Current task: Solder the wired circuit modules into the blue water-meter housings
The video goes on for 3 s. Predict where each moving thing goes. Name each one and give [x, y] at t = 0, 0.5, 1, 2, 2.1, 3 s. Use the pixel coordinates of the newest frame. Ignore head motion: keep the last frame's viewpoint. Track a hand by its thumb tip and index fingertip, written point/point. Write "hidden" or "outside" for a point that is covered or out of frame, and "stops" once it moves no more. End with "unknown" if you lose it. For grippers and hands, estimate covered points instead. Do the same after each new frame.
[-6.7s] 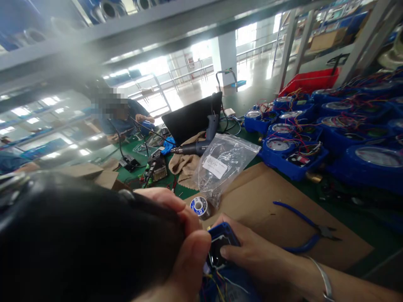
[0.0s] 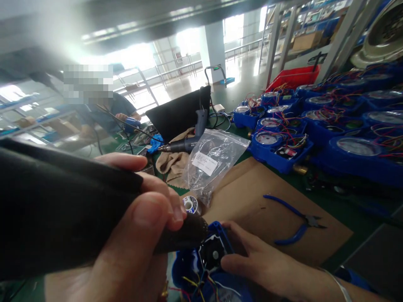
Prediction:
black electric screwdriver: [88, 211] [109, 205] [111, 217] hidden hidden outside
blue water-meter housing with wires: [211, 284] [209, 280] [211, 279] [211, 288] [213, 295] outside
left hand: [148, 196]/[136, 167] [195, 192]/[173, 166] [195, 188]/[161, 151] unknown
right hand: [222, 273]/[211, 238] [224, 275]/[208, 241] [224, 272]/[207, 240] outside/[210, 253] outside/[211, 260] outside/[226, 282]

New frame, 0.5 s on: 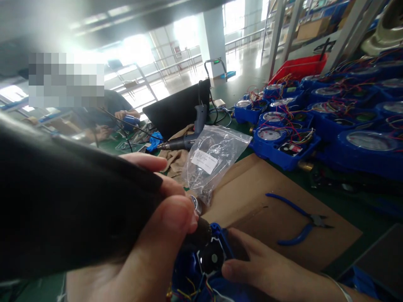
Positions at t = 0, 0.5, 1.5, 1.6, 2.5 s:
black electric screwdriver: [91, 214] [96, 226] hidden hidden outside
blue water-meter housing with wires: [208, 287] [210, 285] [211, 294] [212, 301] outside
left hand: [182, 203]/[159, 169] [187, 194]/[148, 152] unknown
right hand: [223, 283]/[207, 243] [223, 280]/[207, 242] outside/[210, 254] outside/[211, 262] outside/[226, 286]

